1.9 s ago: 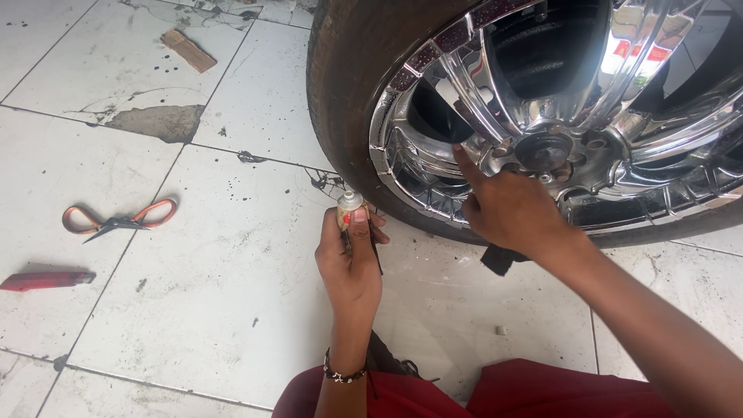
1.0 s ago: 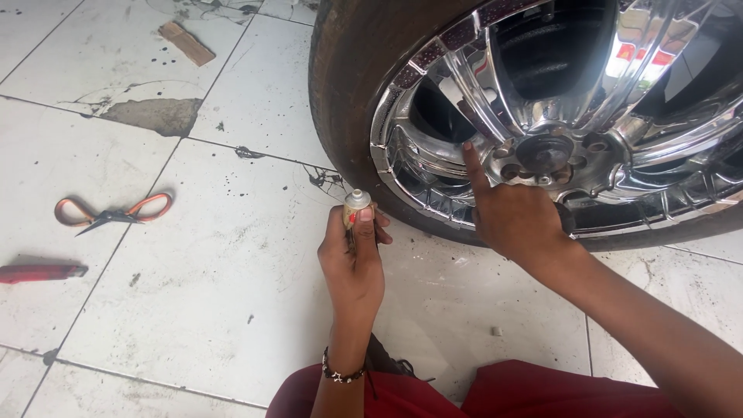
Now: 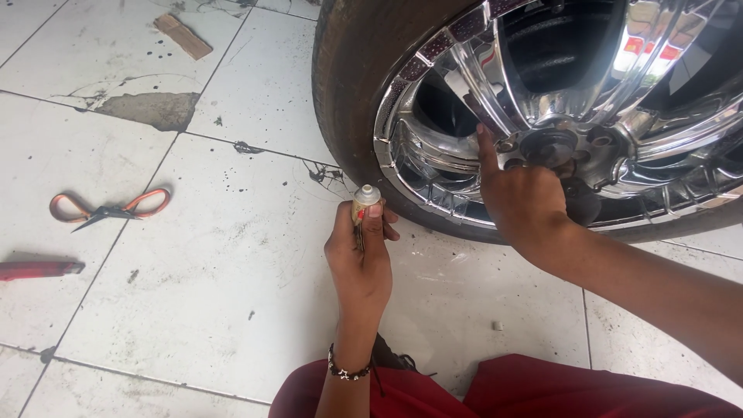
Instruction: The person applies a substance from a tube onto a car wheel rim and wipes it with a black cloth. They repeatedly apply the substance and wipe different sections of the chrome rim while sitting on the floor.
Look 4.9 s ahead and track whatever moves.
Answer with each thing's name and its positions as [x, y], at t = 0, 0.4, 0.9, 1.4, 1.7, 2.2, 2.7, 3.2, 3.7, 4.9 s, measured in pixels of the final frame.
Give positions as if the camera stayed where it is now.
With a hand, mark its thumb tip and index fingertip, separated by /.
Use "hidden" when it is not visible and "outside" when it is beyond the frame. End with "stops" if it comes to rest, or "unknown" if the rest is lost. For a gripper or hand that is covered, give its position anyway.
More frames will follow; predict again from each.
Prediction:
metal polish tube: [365, 222] [364, 224] [365, 224] [367, 230] [364, 228] [360, 228] [343, 192] [445, 54] outside [396, 177]
black cloth: [577, 206] [439, 259] [420, 233] [425, 232] [469, 250] [480, 261] [516, 240] [594, 154] [526, 213] [457, 123]
left hand: [377, 207]/[387, 209] [373, 207]/[385, 209] [376, 206]/[386, 215] [377, 214]/[387, 218] [375, 212]/[385, 217] [370, 212]/[382, 217] [350, 173]/[359, 174] [464, 24]/[464, 37] outside [408, 159]/[414, 155]
right hand: [513, 195]/[489, 127] [414, 205]/[445, 139] [391, 181]/[412, 107] [401, 184]/[408, 117] [447, 200]/[466, 134] [460, 206]/[452, 150] [524, 249]/[533, 200] [626, 147]/[624, 110] [545, 204]/[554, 197] [431, 174]/[468, 130]

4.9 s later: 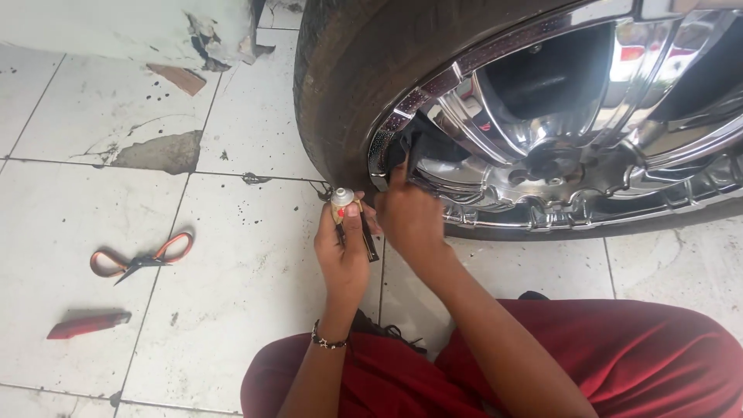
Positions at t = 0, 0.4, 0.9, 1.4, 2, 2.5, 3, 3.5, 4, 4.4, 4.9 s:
metal polish tube: [346, 223] [336, 223] [344, 228] [341, 229] [346, 225] [354, 226] [356, 222] [358, 224] [359, 224] [368, 226] [433, 286]
black cloth: [406, 146] [423, 153] [422, 155] [418, 160] [398, 168] [388, 180] [383, 166] [398, 162] [420, 161] [491, 188] [489, 200]
left hand: [353, 207]/[362, 196] [344, 208]/[357, 200] [352, 214]/[364, 202] [353, 217]/[363, 208] [359, 213]/[366, 203] [366, 212]/[371, 208] [366, 209]/[371, 208] [367, 210]/[373, 209] [368, 213]/[374, 208] [379, 216]/[385, 213] [444, 285]/[436, 282]
right hand: [390, 198]/[418, 151] [441, 204]/[447, 149] [443, 207]/[441, 150] [451, 204]/[429, 153] [426, 205]/[407, 155] [419, 211]/[397, 164] [408, 202]/[393, 154] [424, 200]/[414, 147] [451, 203]/[443, 144] [502, 217]/[502, 171] [516, 239]/[500, 202]

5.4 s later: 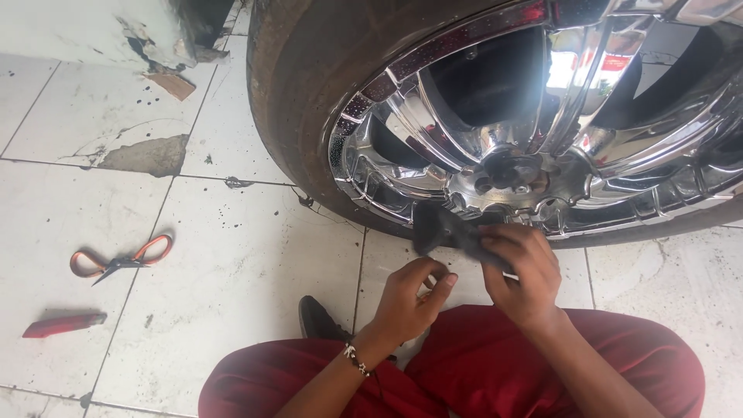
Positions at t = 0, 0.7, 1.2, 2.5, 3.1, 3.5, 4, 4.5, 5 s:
metal polish tube: [426, 290] [418, 317] stops
black cloth: [450, 232] [413, 178] [436, 185] [408, 171] [410, 171] [406, 176] [394, 169] [398, 180] [372, 164]
left hand: [451, 279]/[446, 275] [434, 187]/[434, 178] [468, 225]/[453, 197] [463, 174]/[445, 152] [455, 211]/[434, 182] [438, 221]/[429, 187] [423, 212]/[418, 172] [406, 208]/[396, 164] [385, 194]/[377, 152]
right hand: [489, 243]/[498, 235] [483, 257]/[488, 236] [529, 247]/[537, 226] [534, 245]/[535, 223] [528, 249]/[529, 226] [521, 248]/[520, 226] [515, 248]/[513, 226] [511, 248]/[507, 226] [499, 258]/[496, 236]

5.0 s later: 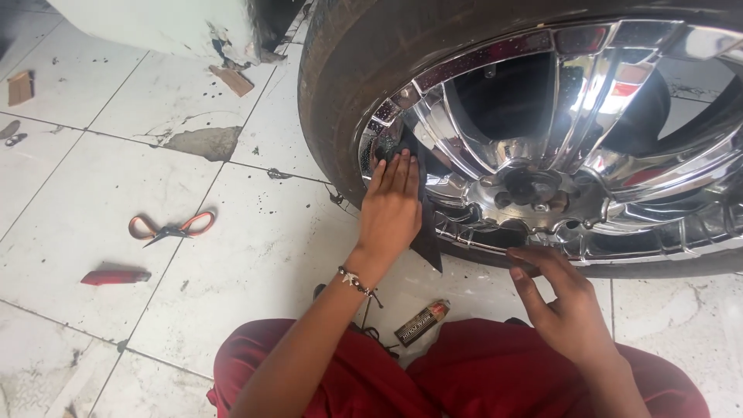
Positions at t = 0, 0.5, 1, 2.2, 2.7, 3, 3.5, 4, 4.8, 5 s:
black cloth: [403, 170] [392, 148] [397, 149] [444, 192] [428, 183] [420, 192] [427, 184] [441, 188] [422, 181] [409, 171]
left hand: [412, 200]/[410, 158] [393, 189]/[396, 155] [403, 188]/[402, 147] [460, 242]/[468, 208] [454, 220]/[455, 181] [438, 215]/[437, 172] [447, 222]/[441, 177] [462, 229]/[456, 180] [443, 220]/[431, 165] [423, 214]/[417, 164]
right hand: [514, 273]/[513, 251] [513, 282]/[513, 253] [514, 287]/[511, 261] [507, 288]/[505, 264] [499, 289]/[496, 269] [505, 291]/[500, 269] [508, 289]/[502, 268] [512, 292]/[506, 269] stops

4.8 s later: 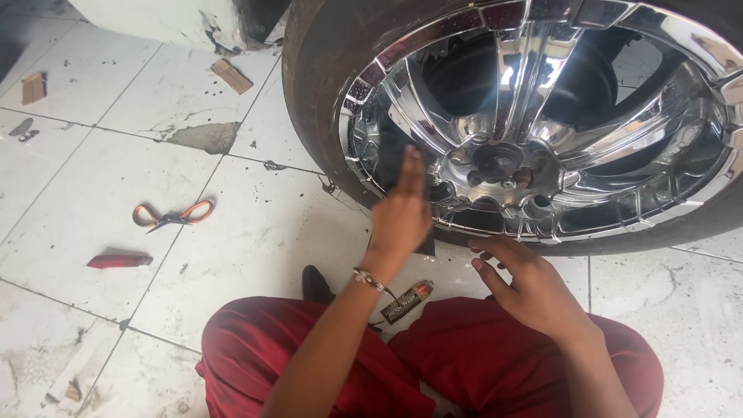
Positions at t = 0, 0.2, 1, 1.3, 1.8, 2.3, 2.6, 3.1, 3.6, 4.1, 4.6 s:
black cloth: [398, 165] [387, 156] [394, 158] [388, 155] [383, 152] [407, 167] [409, 166] [404, 159] [391, 167] [378, 238] [364, 239]
left hand: [419, 203]/[406, 149] [401, 198]/[393, 149] [412, 190]/[407, 151] [386, 187]/[385, 143] [395, 190]/[388, 144] [417, 202]/[416, 158] [419, 203]/[417, 153] [421, 200]/[420, 156] [416, 192]/[408, 158] [369, 217]/[371, 209] [373, 207]/[363, 224]
right hand: [476, 266]/[472, 246] [476, 267]/[474, 246] [474, 270]/[472, 249] [475, 274]/[470, 254] [469, 270]/[465, 251] [466, 269]/[461, 251] [466, 270]/[459, 251] [465, 275]/[458, 255] [464, 285]/[459, 268] [413, 283]/[423, 257] [420, 297]/[422, 282]

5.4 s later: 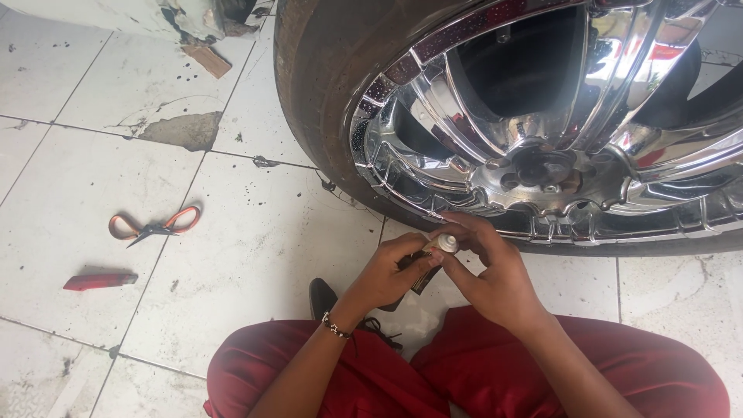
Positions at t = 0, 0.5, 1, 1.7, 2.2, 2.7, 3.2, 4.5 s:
metal polish tube: [434, 262] [424, 266] [424, 268] [419, 267] [415, 265] [420, 271] [421, 298] [424, 292]
black cloth: [395, 290] [396, 291] [396, 294] [393, 295] [390, 296] [392, 300] [357, 299] [360, 286]
left hand: [436, 261]/[437, 255] [427, 257]/[426, 249] [425, 257]/[422, 252] [426, 252]/[419, 251] [426, 246]/[416, 248] [436, 251]/[427, 253] [431, 266]/[430, 256] [437, 255]/[431, 254]
right hand: [437, 261]/[445, 215] [431, 262]/[431, 235] [432, 261]/[432, 237] [432, 257]/[431, 234] [459, 238]/[442, 228] [468, 234]/[449, 217] [363, 171]/[403, 112] [370, 182]/[404, 95]

